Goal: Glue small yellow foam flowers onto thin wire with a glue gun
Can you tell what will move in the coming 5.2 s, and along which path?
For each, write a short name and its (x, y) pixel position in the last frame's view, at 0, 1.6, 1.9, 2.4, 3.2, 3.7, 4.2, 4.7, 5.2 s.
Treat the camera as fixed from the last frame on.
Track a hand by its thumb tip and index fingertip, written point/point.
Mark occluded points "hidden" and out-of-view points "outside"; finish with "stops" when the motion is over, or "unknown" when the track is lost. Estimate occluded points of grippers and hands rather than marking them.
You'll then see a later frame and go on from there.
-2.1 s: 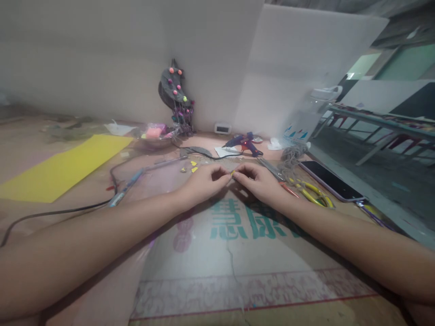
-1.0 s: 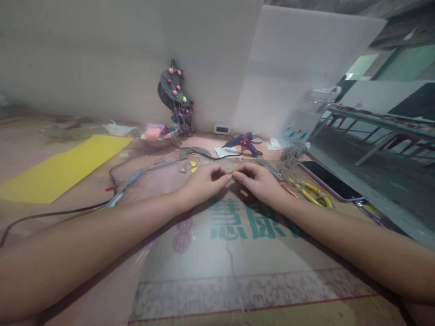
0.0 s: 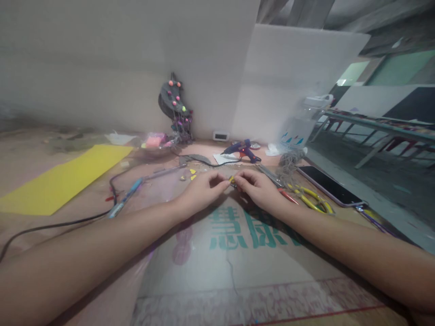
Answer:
yellow foam flower on thin wire: (232, 180) (229, 184) (225, 186) (229, 185) (229, 182) (228, 182) (231, 180) (230, 182) (229, 184)

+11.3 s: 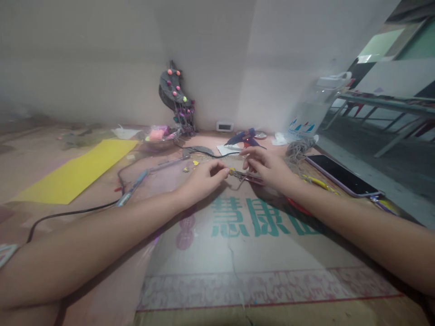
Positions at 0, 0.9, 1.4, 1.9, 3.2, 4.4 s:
blue hot glue gun: (245, 138) (244, 136) (249, 128) (275, 146) (264, 158) (268, 164)
right hand: (249, 160)/(239, 156) (251, 148)/(252, 140) (245, 140)/(246, 139) (263, 156)/(266, 162) (254, 166)/(252, 167) (257, 169)/(257, 167)

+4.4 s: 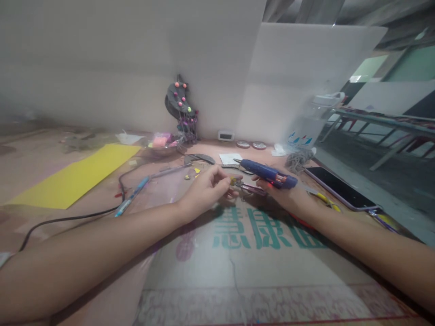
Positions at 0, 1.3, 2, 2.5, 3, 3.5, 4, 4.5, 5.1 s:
yellow foam flower on thin wire: (234, 181) (227, 171) stops
left hand: (234, 177)/(226, 181) (228, 170)/(223, 174) stops
right hand: (258, 180)/(258, 178) (255, 187)/(261, 186) stops

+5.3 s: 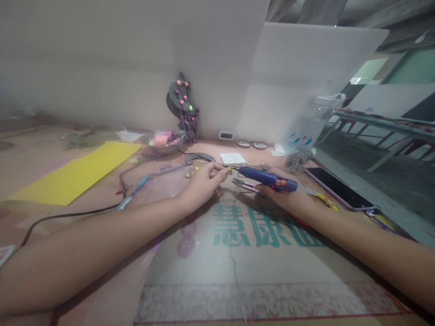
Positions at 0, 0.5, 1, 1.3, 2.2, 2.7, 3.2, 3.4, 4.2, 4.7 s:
blue hot glue gun: (268, 179) (267, 180) (267, 181) (267, 181) (275, 162) (253, 142) (246, 148) stops
yellow foam flower on thin wire: (229, 169) (228, 169) (228, 169) (229, 169) (229, 170) (230, 171) (231, 172) (233, 174) (237, 180) (236, 179)
left hand: (229, 170)/(225, 175) (228, 169)/(224, 174) (226, 170)/(223, 174) (228, 170)/(224, 175) (228, 169)/(225, 174) (228, 172)/(226, 176) (228, 173)/(227, 176) (230, 175)/(229, 179) (235, 181)/(232, 185) (234, 180)/(230, 184)
right hand: (255, 184)/(265, 186) (255, 185)/(266, 186) (255, 186)/(264, 186) (254, 186)/(262, 185) (263, 167)/(262, 171) (249, 149)/(251, 149) (257, 152)/(261, 148) (254, 159)/(252, 159) (249, 163)/(253, 173) (269, 149)/(268, 164)

